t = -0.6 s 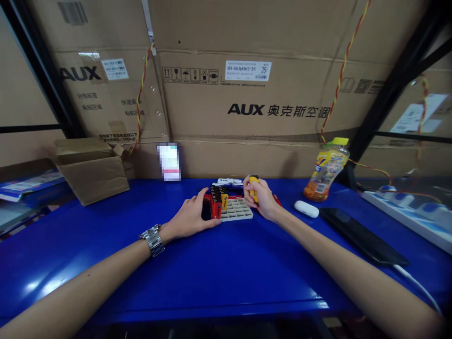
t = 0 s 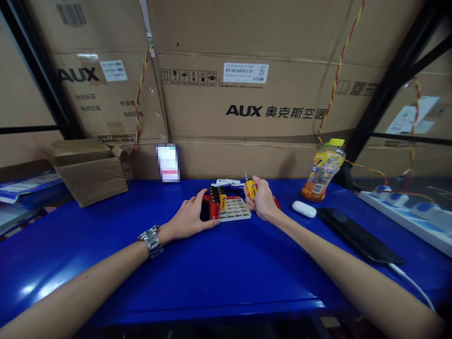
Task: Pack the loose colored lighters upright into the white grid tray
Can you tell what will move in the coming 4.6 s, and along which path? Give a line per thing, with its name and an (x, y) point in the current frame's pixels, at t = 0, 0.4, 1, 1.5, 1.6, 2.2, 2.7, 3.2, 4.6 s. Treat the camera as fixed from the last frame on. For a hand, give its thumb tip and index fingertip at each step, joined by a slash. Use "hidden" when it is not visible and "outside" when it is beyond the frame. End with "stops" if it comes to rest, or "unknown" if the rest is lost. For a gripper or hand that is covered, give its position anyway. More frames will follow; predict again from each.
yellow lighter: (251, 188) (241, 195) (226, 203) stops
yellow lighter: (264, 195) (264, 195) (264, 195) (264, 195) (265, 195) (265, 180) (255, 185) (259, 185) (227, 207)
left hand: (220, 220)/(208, 188) (220, 221)/(209, 188) (220, 220)/(210, 189) (219, 220)/(210, 188) (219, 220)/(209, 186) (219, 214)/(216, 186) (216, 210)/(211, 186) (219, 213)/(211, 187) (219, 220)/(213, 186)
right hand: (252, 176)/(246, 191) (238, 182)/(236, 189) (226, 197)/(222, 196) (260, 191)/(263, 184) (260, 195)/(263, 185) (258, 183)/(258, 177) (259, 166)/(247, 184) (242, 182)/(253, 189) (237, 193)/(236, 194)

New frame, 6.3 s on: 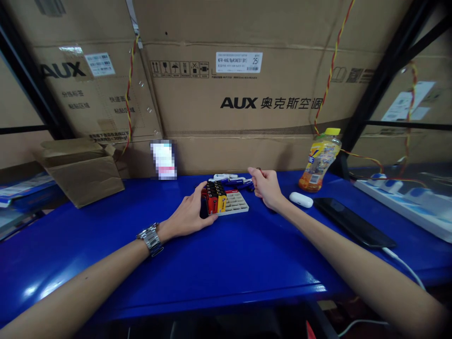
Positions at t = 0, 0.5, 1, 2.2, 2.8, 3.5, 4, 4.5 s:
red lighter: hidden (251, 175) (231, 191) stops
red lighter: hidden hidden hidden (250, 194) (248, 186) (253, 196) (249, 176) (258, 177)

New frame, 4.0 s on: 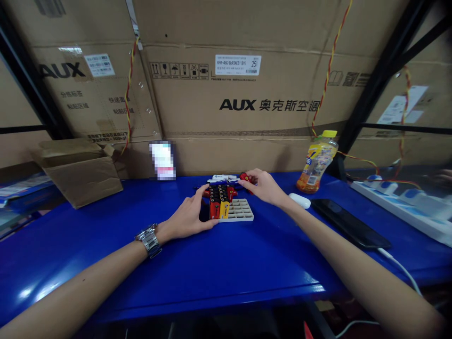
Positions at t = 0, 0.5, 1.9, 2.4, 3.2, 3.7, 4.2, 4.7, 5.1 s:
red lighter: (247, 177) (256, 178) (238, 193) (231, 194) stops
red lighter: hidden hidden hidden (249, 188) (250, 187) (242, 185) (245, 174) (246, 194) (248, 184)
right hand: (239, 180)/(243, 182) (252, 163)/(250, 177) (234, 187)/(235, 189) (242, 178)/(239, 178) (247, 183)/(245, 179) (239, 179)/(243, 174) (242, 175)/(245, 176) (241, 198)/(242, 196) (243, 189)/(242, 187)

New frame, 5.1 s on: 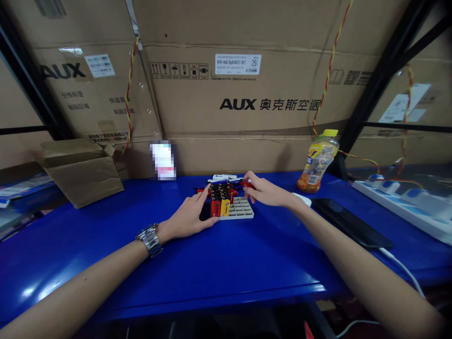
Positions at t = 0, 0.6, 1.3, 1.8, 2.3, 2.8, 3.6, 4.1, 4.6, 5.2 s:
red lighter: (248, 184) (242, 185) (227, 192) (191, 187) (188, 196) (191, 198) (219, 187) (231, 184) (227, 191) (226, 192)
left hand: (218, 217)/(212, 183) (217, 213)/(216, 198) (217, 200)/(217, 188) (197, 179)/(200, 181) (189, 181)/(190, 202) (191, 185)/(192, 206) (211, 197)/(215, 184) (197, 200)/(202, 191) (200, 200)/(199, 196) (195, 189)/(195, 188)
right hand: (243, 188)/(242, 187) (237, 183)/(240, 189) (219, 199)/(220, 192) (230, 187)/(230, 180) (232, 191)/(229, 193) (231, 192)/(228, 195) (221, 186)/(223, 184) (235, 181)/(235, 181) (229, 190)/(227, 183) (236, 188)/(232, 189)

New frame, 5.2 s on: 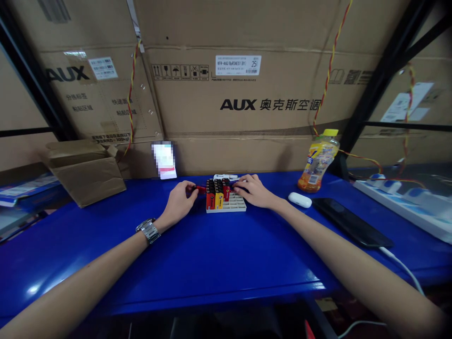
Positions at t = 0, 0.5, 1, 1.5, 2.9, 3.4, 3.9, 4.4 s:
red lighter: (194, 187) (191, 189) (193, 197) (203, 182) (226, 198) (226, 198) (226, 198) hidden
red lighter: hidden hidden hidden hidden hidden (235, 192) (229, 172) (200, 190)
left hand: (197, 189)/(196, 187) (192, 175)/(194, 183) (194, 184)/(193, 200) (200, 187)/(207, 178) (207, 193)/(208, 189) (207, 194)/(208, 189) (207, 192)/(210, 186) (206, 189)/(209, 186)
right hand: (236, 188)/(233, 188) (232, 192)/(230, 192) (232, 192)/(229, 191) (235, 178)/(235, 184) (235, 189)/(232, 188) (235, 192)/(232, 190) (231, 179)/(228, 176) (216, 204)/(211, 191)

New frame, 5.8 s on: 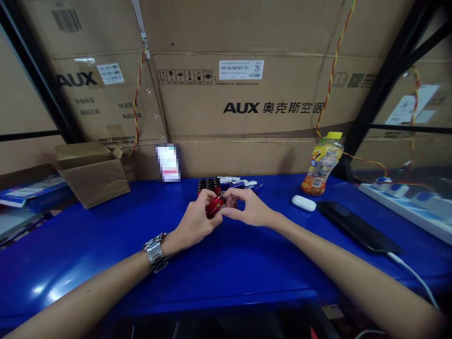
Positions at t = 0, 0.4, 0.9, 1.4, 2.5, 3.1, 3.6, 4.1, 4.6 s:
red lighter: (215, 205) (230, 186) (217, 196) stops
blue lighter: hidden hidden hidden hidden (237, 188) (245, 180) (254, 182) (251, 183) (239, 185)
left hand: (222, 211)/(218, 201) (201, 197)/(198, 183) (202, 205)/(199, 184) (203, 205)/(202, 185) (205, 205)/(201, 185) (207, 205)/(202, 184) (208, 205)/(203, 184) (208, 205)/(203, 184) (213, 203)/(205, 186)
right hand: (220, 209)/(224, 206) (233, 185)/(234, 187) (222, 199)/(220, 200) (216, 203)/(218, 203) (245, 192)/(239, 185) (246, 178)/(243, 179) (243, 180)/(250, 189) (240, 182)/(246, 190) (235, 184)/(239, 186)

